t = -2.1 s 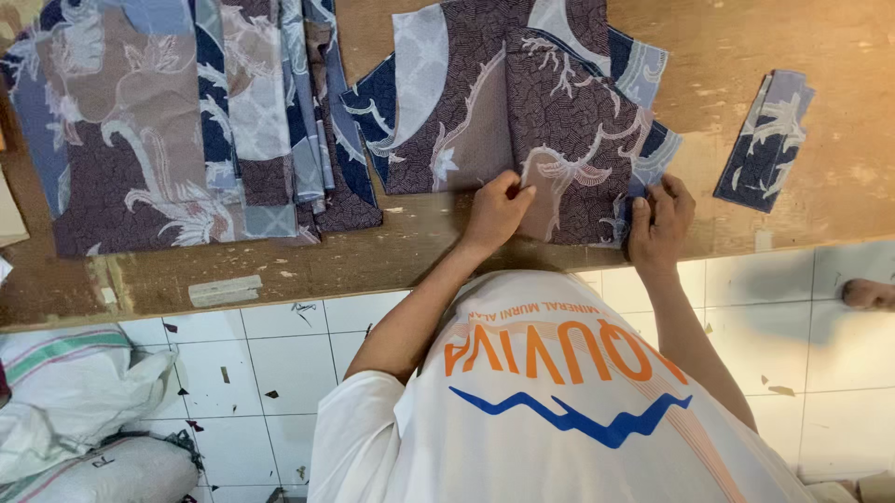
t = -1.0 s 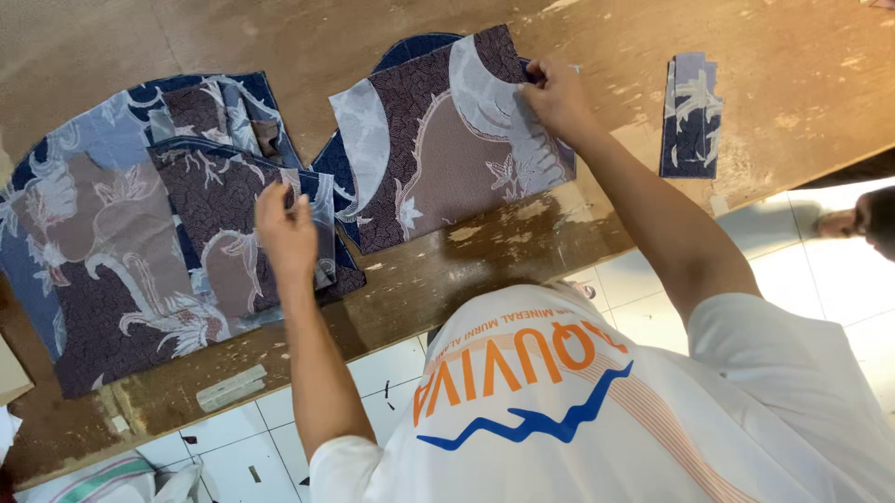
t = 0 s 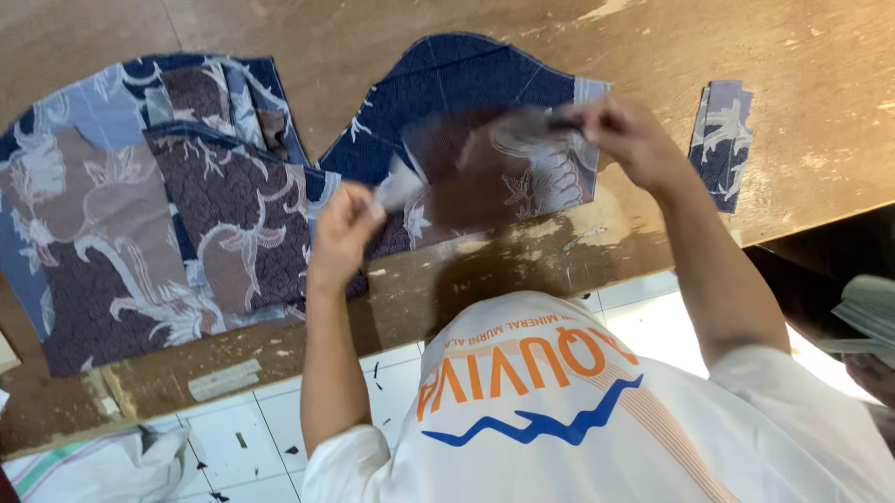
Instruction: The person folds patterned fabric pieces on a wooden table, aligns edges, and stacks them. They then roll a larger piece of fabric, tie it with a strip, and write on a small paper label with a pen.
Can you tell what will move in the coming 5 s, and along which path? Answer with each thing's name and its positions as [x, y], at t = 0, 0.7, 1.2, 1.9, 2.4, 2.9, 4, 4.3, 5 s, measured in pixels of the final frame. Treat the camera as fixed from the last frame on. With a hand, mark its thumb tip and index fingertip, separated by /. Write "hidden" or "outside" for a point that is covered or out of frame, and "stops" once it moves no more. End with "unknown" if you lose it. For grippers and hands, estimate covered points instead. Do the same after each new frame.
brown batik panel with pale blue patches: [482, 168] [502, 330] [508, 330] [574, 309] stops
bunch of small batik cut pieces: hidden [445, 296] [456, 310] [598, 303] [649, 301] [579, 237] [627, 225] [648, 260] [866, 285]
left hand: [380, 211]/[370, 212] [432, 330]/[429, 332] [430, 320]/[430, 317] [513, 285]/[517, 280] [510, 205]/[503, 204] [466, 176]/[465, 155] [493, 191]/[499, 190] [506, 203]/[510, 198] [488, 278]/[483, 247]
right hand: [586, 138]/[598, 138] [520, 220]/[518, 204] [548, 259]/[537, 251] [574, 240]/[579, 235] [592, 239]/[594, 233] [534, 182]/[536, 174] [532, 215]/[528, 183] [531, 238]/[541, 188] [666, 208]/[681, 182]

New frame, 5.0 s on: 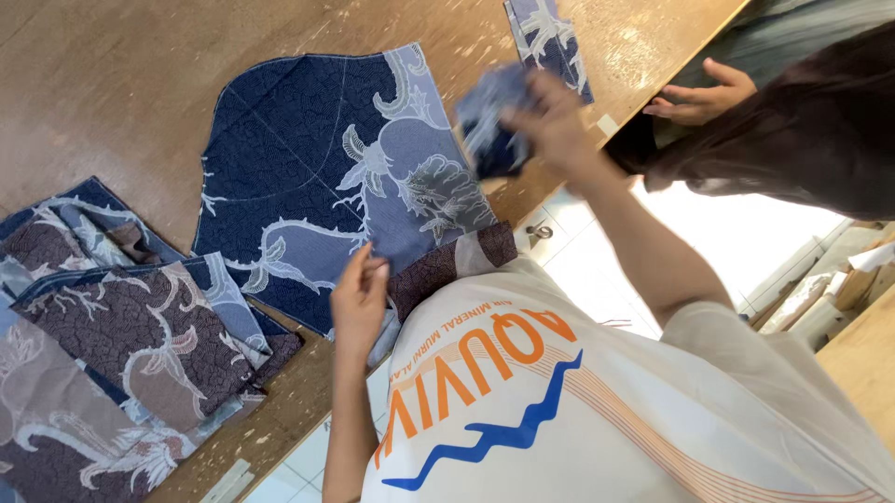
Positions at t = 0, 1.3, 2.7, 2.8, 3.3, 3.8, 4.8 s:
brown batik panel with pale blue patches: [450, 263] [342, 283] [126, 232] [58, 225] [260, 208] [286, 175] [188, 196]
navy batik sleeve piece: [336, 175] [336, 175] [266, 195] [259, 196] [245, 133] [393, 137] hidden
bunch of small batik cut pieces: [494, 123] [469, 58] stops
left hand: [384, 270]/[369, 244] [302, 334]/[303, 333] [7, 249]/outside outside [250, 321]/[245, 316] [351, 233]/[354, 223] [193, 190]/[184, 189]
right hand: [508, 121]/[511, 89] [435, 206]/[431, 202] [232, 70]/[223, 65] [237, 61]/[223, 62] [388, 243]/[368, 219] [386, 262]/[365, 243] [425, 179]/[433, 182]

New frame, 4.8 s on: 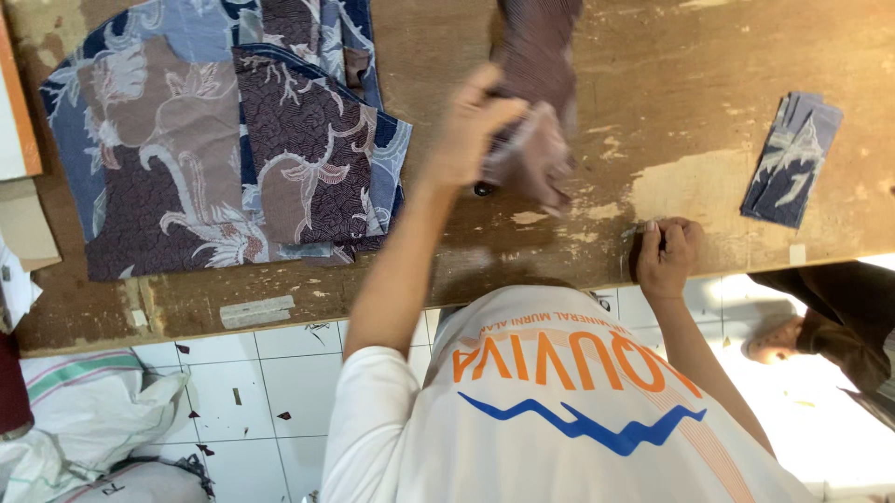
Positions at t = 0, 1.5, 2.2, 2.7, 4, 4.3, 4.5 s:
brown batik panel with pale blue patches: [534, 119] hidden [273, 178] stops
bunch of small batik cut pieces: [797, 161] [797, 161] [797, 161] [797, 161] [627, 194] [397, 127] [296, 174]
stack of navy and lilac rectangular strips: [778, 154] [778, 154] [778, 154] [778, 154] [628, 201] [397, 135] [300, 180]
right hand: [653, 226]/[657, 234] [664, 206]/[675, 212] [716, 233]/[680, 198] [713, 223]/[669, 183] [642, 179]/[629, 162] [397, 144]/[403, 106] [280, 200]/[312, 146]

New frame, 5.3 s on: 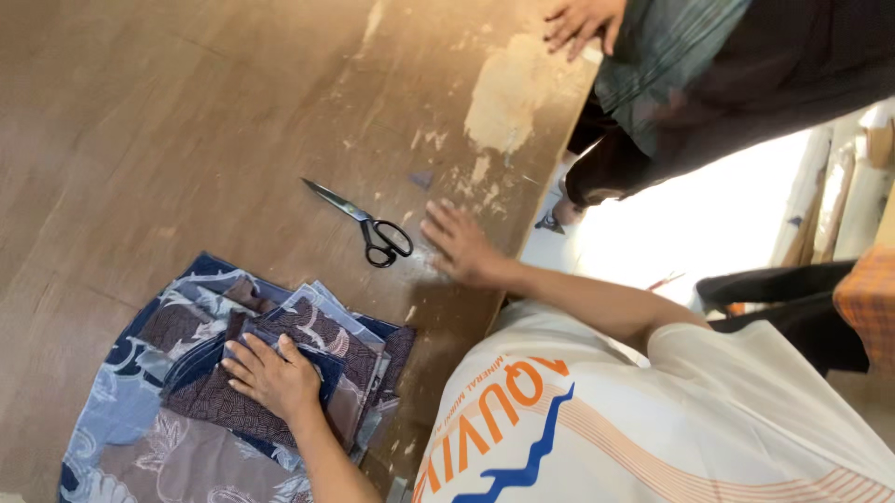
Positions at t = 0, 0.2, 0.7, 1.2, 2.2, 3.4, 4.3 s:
narrow light blue fabric strip: hidden hidden hidden outside outside [582, 165] [458, 271]
left hand: [285, 339]/[246, 337] [291, 335]/[250, 334] [318, 317]/[276, 323] [515, 183]/[475, 179] [512, 195]/[473, 208] [584, 170]/[553, 162] [454, 269]/[441, 260]
right hand: [429, 266]/[423, 232] [452, 246]/[447, 210] [515, 162]/[502, 134] outside outside [569, 166]/[564, 166] [472, 270]/[452, 275]

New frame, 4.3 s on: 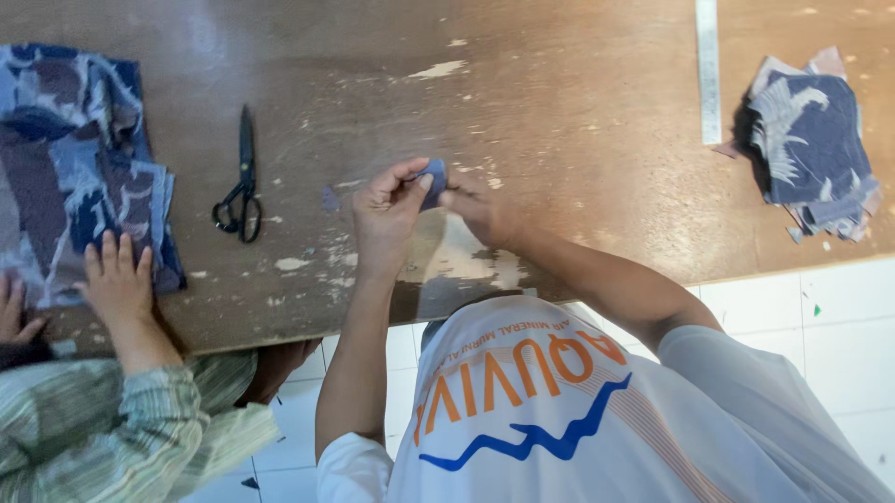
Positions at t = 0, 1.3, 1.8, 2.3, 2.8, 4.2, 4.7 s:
narrow light blue fabric strip: [431, 183] [433, 205] [412, 193] [425, 206] stops
pile of batik fabric scraps: [808, 144] [863, 96] [618, 116] [582, 140] [592, 141] [608, 139] [608, 139]
left hand: [425, 180]/[422, 160] [372, 210]/[371, 211] [360, 205]/[348, 200] [508, 160]/[496, 137] [540, 166]/[536, 125] [515, 215]/[507, 215] [544, 203]/[552, 210]
right hand: [439, 200]/[416, 186] [773, 117]/[787, 84] [587, 206]/[563, 176] [595, 120]/[605, 93] [619, 139]/[613, 131] [596, 202]/[587, 178] [576, 224]/[567, 213]

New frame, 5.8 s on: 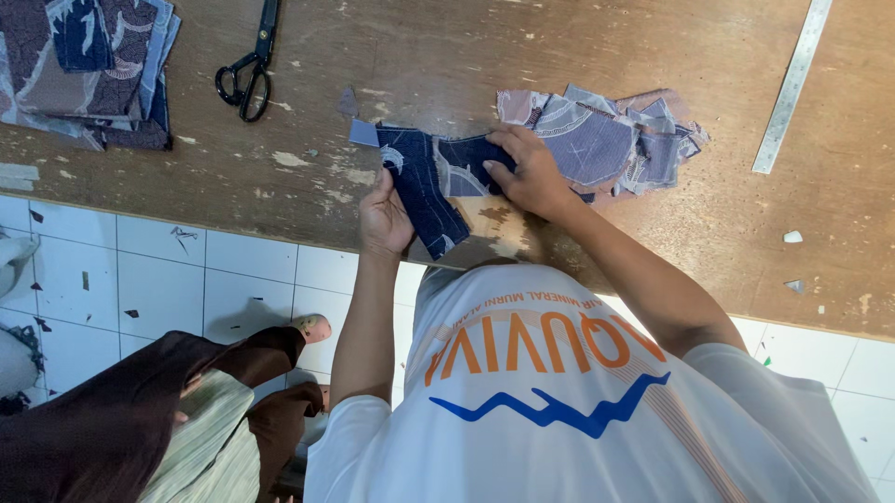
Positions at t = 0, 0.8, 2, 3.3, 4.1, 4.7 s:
pile of batik fabric scraps: [608, 142] [608, 142] [596, 103] [544, 153] [639, 163] [680, 149]
navy rectangular piece with white motif: [420, 191] [408, 212] [424, 197] [3, 12] stops
navy and grey fabric offcut: [473, 165] [494, 157] [514, 120] hidden hidden hidden
small dark brown fabric piece: hidden hidden hidden [490, 156] [550, 169] [569, 167]
left hand: [385, 168]/[399, 152] [375, 183]/[381, 178] [396, 194]/[378, 198] [359, 157]/[367, 125] [550, 148]/[541, 128] [538, 137]/[539, 134]
right hand: [485, 167]/[486, 138] [517, 142]/[509, 141] [517, 146]/[516, 116] [553, 174]/[559, 170] [633, 130]/[638, 120] [603, 146]/[608, 136]

